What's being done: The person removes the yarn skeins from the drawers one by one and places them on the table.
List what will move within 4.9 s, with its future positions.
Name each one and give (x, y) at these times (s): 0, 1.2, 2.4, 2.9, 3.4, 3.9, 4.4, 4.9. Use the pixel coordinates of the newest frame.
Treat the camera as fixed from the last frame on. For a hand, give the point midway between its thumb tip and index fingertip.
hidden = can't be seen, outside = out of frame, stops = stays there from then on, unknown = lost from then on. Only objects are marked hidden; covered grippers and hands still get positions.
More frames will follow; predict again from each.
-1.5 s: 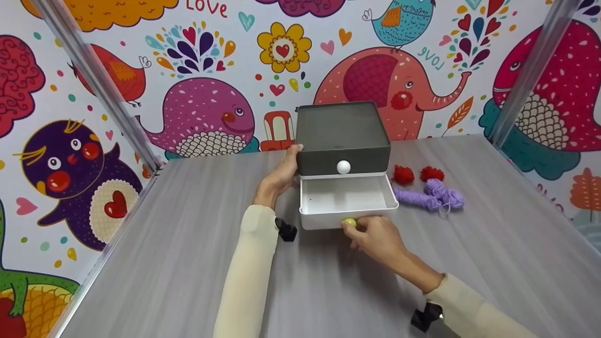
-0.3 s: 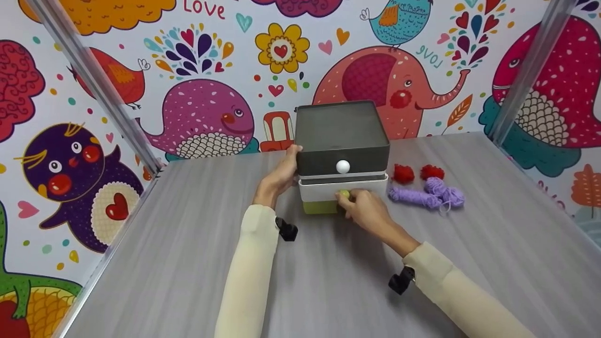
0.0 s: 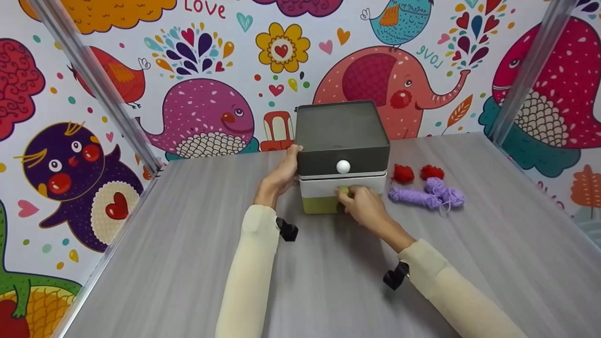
green drawer with dark knob: (336, 206) (336, 206) (336, 206) (340, 200) (342, 205) (343, 209) (345, 213) (346, 219)
right hand: (341, 201) (341, 199) (341, 210) (340, 212) (342, 218) (344, 226) (346, 240) (349, 251)

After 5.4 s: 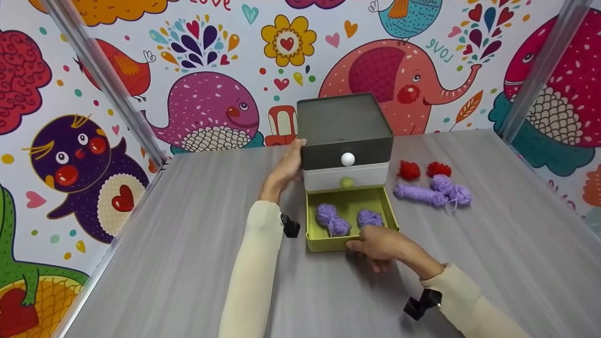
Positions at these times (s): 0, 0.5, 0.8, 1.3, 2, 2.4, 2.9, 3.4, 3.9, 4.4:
large purple yarn skein: (332, 220) (332, 220) (332, 220) (332, 220) (332, 220) (332, 220) (335, 232) (341, 233) (358, 215) (389, 192)
right hand: (356, 257) (357, 266) (361, 271) (361, 266) (342, 226) (336, 230) (336, 237) (343, 231) (360, 216) (392, 195)

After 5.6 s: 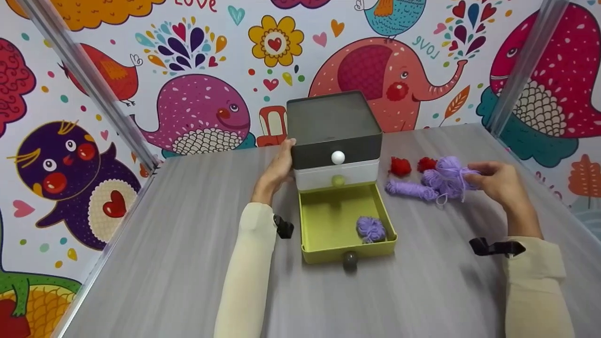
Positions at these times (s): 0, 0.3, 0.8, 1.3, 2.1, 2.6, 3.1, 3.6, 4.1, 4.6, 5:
large purple yarn skein: (451, 175) (468, 171) (470, 183) stops

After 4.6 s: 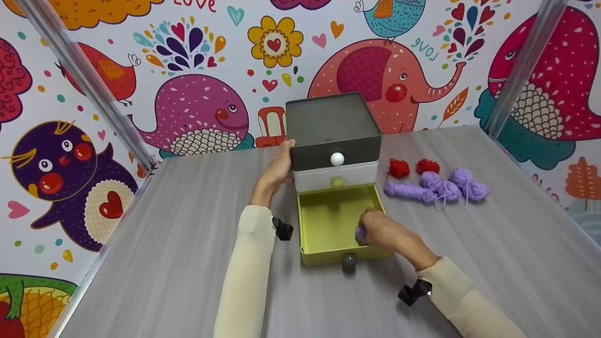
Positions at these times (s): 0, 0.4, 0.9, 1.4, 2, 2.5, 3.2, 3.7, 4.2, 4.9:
small purple yarn skein: (362, 232) (360, 233) (356, 227) (357, 227) (371, 201) (394, 184) (435, 166) (463, 165) (478, 163) hidden
right hand: (363, 243) (358, 240) (350, 234) (356, 231) (368, 209) (391, 190) (431, 169) (456, 168) (473, 164) unknown

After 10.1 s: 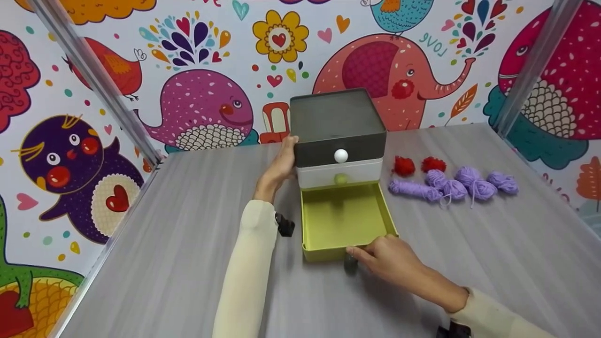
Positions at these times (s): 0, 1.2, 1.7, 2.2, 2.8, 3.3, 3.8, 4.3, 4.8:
green drawer with dark knob: (347, 222) (347, 222) (347, 218) (345, 213) (345, 208) (343, 204) (342, 202) (340, 198) (339, 194)
right hand: (359, 266) (355, 268) (354, 259) (351, 248) (347, 238) (345, 231) (341, 225) (339, 217) (339, 208)

